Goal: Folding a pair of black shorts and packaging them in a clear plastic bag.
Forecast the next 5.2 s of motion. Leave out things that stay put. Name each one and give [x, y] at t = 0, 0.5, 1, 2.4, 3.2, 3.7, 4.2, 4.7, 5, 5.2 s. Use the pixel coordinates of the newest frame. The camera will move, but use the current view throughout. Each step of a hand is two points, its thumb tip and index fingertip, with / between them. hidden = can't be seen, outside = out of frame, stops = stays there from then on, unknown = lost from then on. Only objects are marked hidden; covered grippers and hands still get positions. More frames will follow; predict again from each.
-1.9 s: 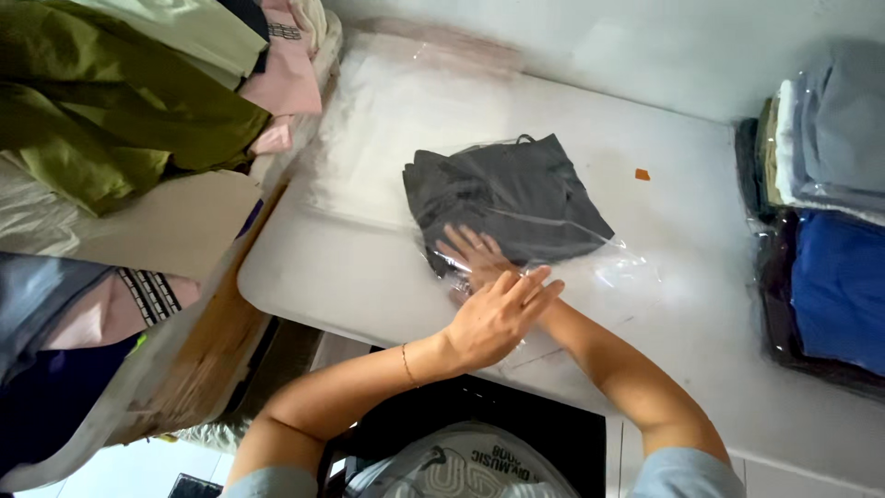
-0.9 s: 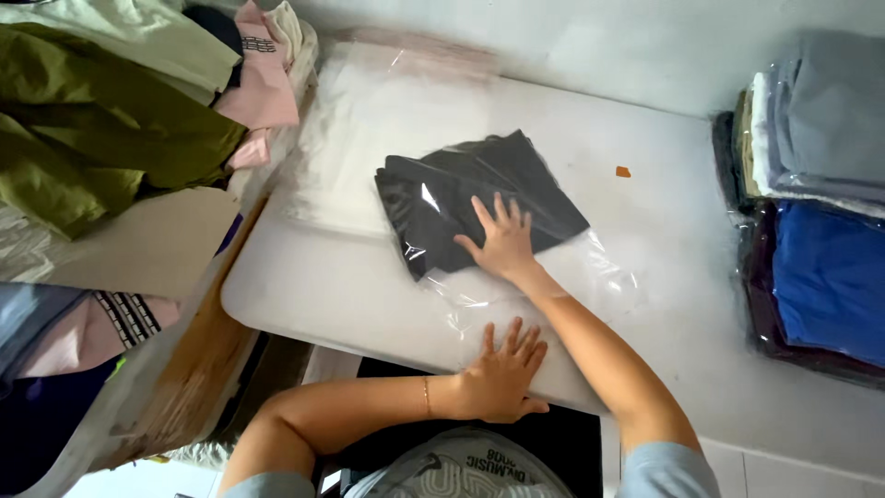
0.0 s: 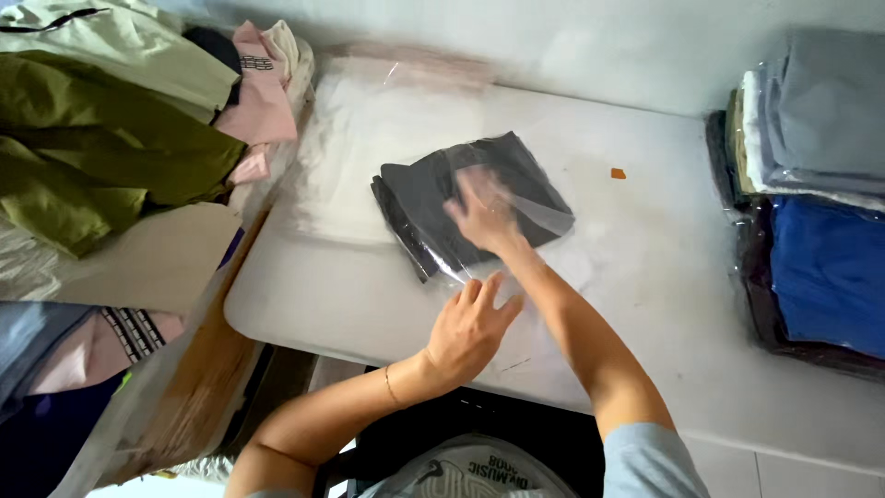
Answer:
left hand: [495, 307]/[511, 300] [486, 310]/[509, 300] [382, 165]/[363, 173] [383, 173]/[386, 188] [369, 163]/[389, 183] [366, 166]/[390, 183] [367, 160]/[394, 179] [365, 154]/[398, 182] [392, 161]/[396, 184] [388, 178]/[388, 192]
right hand: [445, 201]/[460, 173] [472, 165]/[497, 152] [412, 271]/[403, 228] [444, 249]/[441, 246] [445, 229]/[443, 239] [401, 215]/[399, 186] [397, 185]/[403, 185] [375, 192]/[376, 182] [379, 198]/[389, 175] [399, 198]/[409, 172]

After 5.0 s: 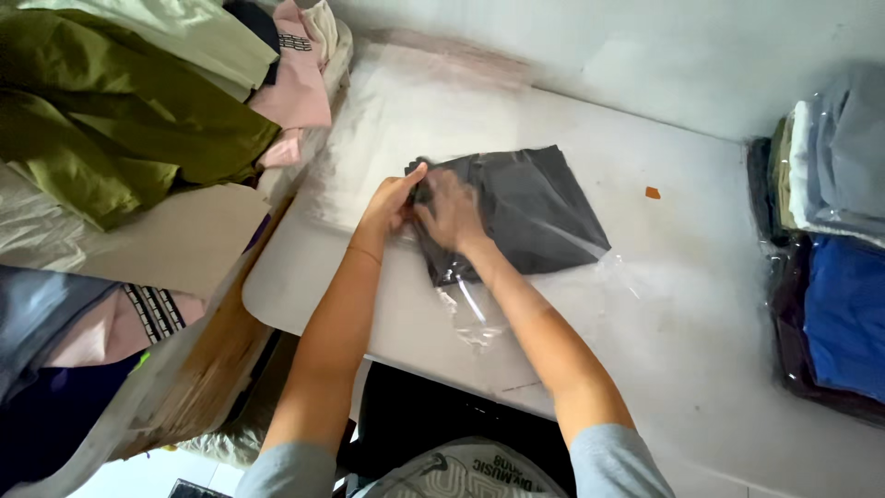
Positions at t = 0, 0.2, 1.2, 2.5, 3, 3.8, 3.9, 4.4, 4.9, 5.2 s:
folded black shorts: [507, 213] [506, 214] [520, 224] [529, 230] [538, 238] stops
clear plastic bag: [521, 253] [519, 256] [534, 276] [534, 284] [540, 290] stops
left hand: [428, 163]/[427, 185] [419, 176]/[416, 190] [430, 182]/[416, 189] [492, 226]/[493, 196] [510, 233]/[503, 198] [513, 239]/[505, 200] [514, 240]/[505, 201] [510, 240]/[505, 201] [529, 278]/[537, 233] [526, 278]/[535, 235]
right hand: [413, 201]/[424, 176] [434, 203]/[446, 176] [566, 220]/[596, 212] [611, 256]/[627, 241] [565, 244]/[582, 207] [562, 243]/[577, 212] [562, 244]/[577, 212] [565, 245]/[580, 211] [553, 268]/[568, 229] [557, 270]/[570, 230]

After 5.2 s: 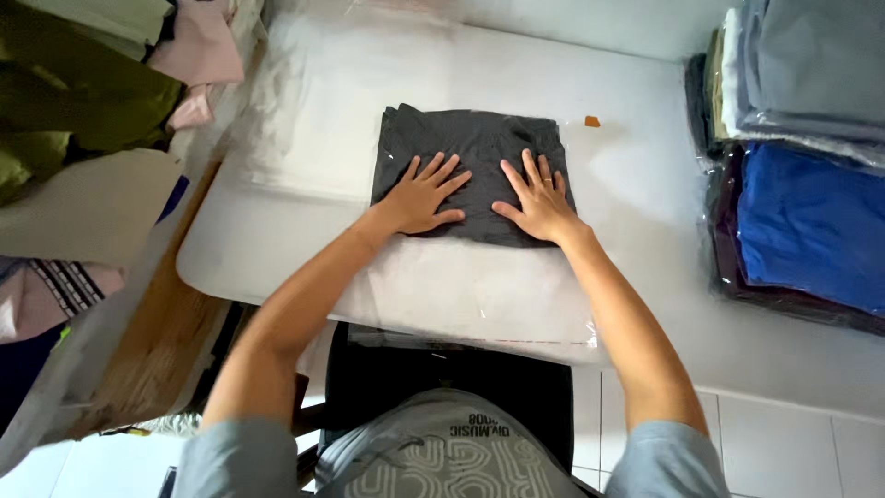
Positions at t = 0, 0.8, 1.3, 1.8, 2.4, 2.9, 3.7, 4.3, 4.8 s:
folded black shorts: [473, 177] [473, 177] [475, 207] [496, 214] [493, 222] [488, 193] [476, 199] [483, 200] [476, 196]
clear plastic bag: [474, 224] [474, 224] [477, 247] [496, 198] [493, 220] [488, 197] [493, 204] [520, 219] [516, 230]
left hand: [462, 219]/[468, 175] [363, 294]/[384, 246] [383, 273]/[382, 267] [388, 161]/[386, 175] [403, 212]/[412, 203] [399, 196]/[392, 194] [393, 137]/[390, 100] [454, 227]/[443, 174] [533, 349]/[524, 336]
right hand: [493, 206]/[504, 166] [582, 275]/[569, 266] [580, 263]/[581, 265] [591, 190]/[590, 195] [581, 218]/[573, 188] [574, 223]/[587, 193] [551, 260]/[540, 256] [629, 219]/[625, 210] [594, 257]/[593, 254]

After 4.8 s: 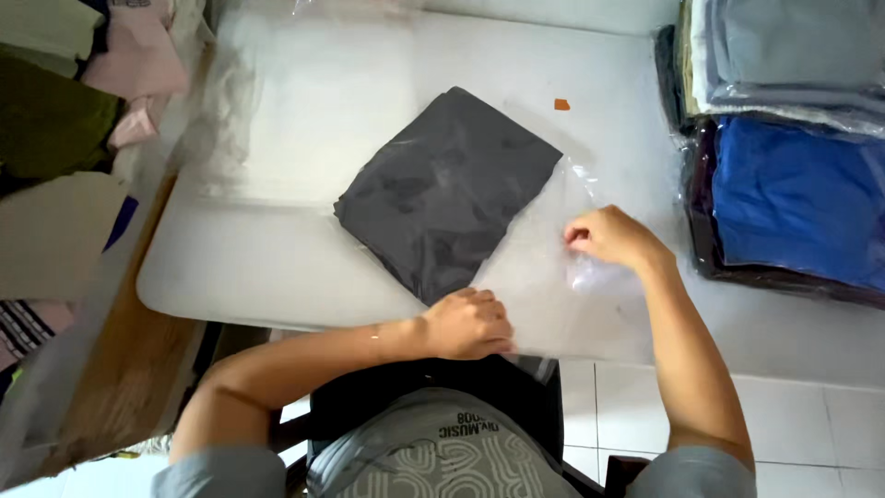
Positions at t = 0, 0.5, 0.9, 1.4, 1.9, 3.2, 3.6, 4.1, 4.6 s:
left hand: [515, 348]/[505, 334] [512, 286]/[508, 285] [520, 315]/[519, 304] [515, 281]/[508, 272] [540, 334]/[539, 332] [462, 201]/[452, 159] [452, 209]/[423, 167] stops
right hand: [572, 248]/[571, 244] [616, 291]/[603, 289] [556, 308]/[547, 258] [524, 308]/[525, 286] [504, 312]/[494, 221] [414, 188]/[419, 145] [444, 155]/[436, 123] [451, 145]/[451, 114] [492, 185]/[496, 154]

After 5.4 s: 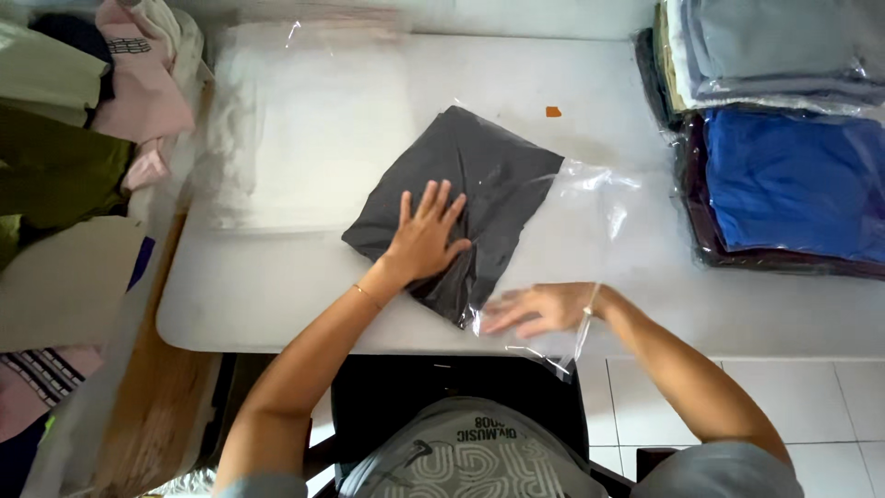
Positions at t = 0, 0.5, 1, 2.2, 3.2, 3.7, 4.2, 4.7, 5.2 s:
folded black shorts: [455, 212] [455, 212] [455, 212] [466, 229] [473, 259] stops
clear plastic bag: [496, 231] [496, 231] [498, 239] [481, 269] [468, 214] [467, 214] [470, 223] [472, 258] [470, 263]
left hand: [471, 243]/[463, 197] [499, 274]/[505, 228] [507, 342]/[508, 329] [396, 353]/[410, 342] [365, 166]/[357, 158] [376, 141]/[368, 138] [363, 162]/[361, 157] [358, 256]/[360, 261] [423, 208]/[415, 173]
right hand: [514, 340]/[483, 335] [529, 211]/[518, 185] [565, 183]/[567, 170] [588, 263]/[576, 258] [554, 173]/[560, 169] [542, 141]/[546, 135] [576, 169]/[578, 162] [575, 231]/[571, 233] [565, 211]/[569, 214]

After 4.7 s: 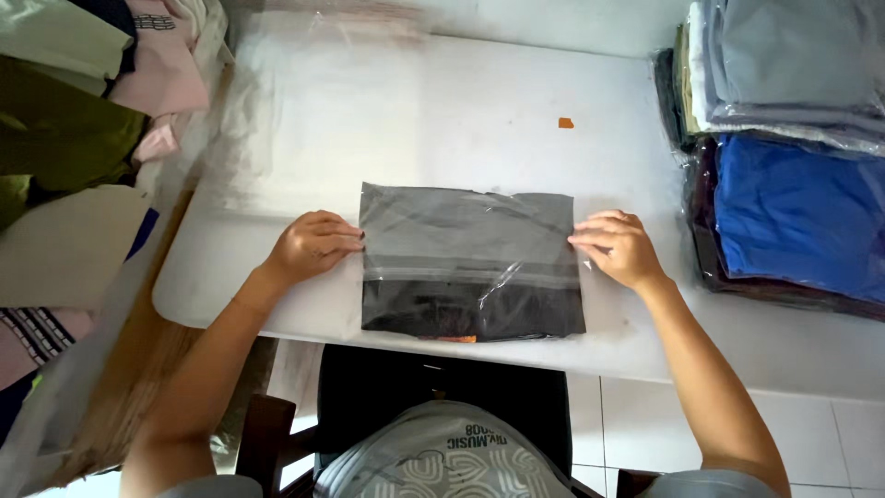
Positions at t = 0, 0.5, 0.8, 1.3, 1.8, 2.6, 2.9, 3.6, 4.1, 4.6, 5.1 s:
left hand: [357, 247]/[359, 252] [426, 204]/[421, 169] [452, 249]/[449, 203] [451, 251]/[448, 206] [453, 254]/[449, 207] [452, 255]/[447, 209] [451, 250]/[444, 200] [407, 233]/[399, 194] [438, 276]/[422, 225] [438, 276]/[423, 228] [361, 323]/[387, 287]
right hand: [577, 242]/[573, 243] [568, 221]/[573, 225] [485, 222]/[509, 192] [482, 234]/[508, 200] [481, 237]/[506, 201] [480, 237]/[505, 203] [489, 230]/[514, 200] [513, 244]/[537, 211] [485, 276]/[517, 230] [487, 277]/[517, 232] [564, 338]/[554, 282]

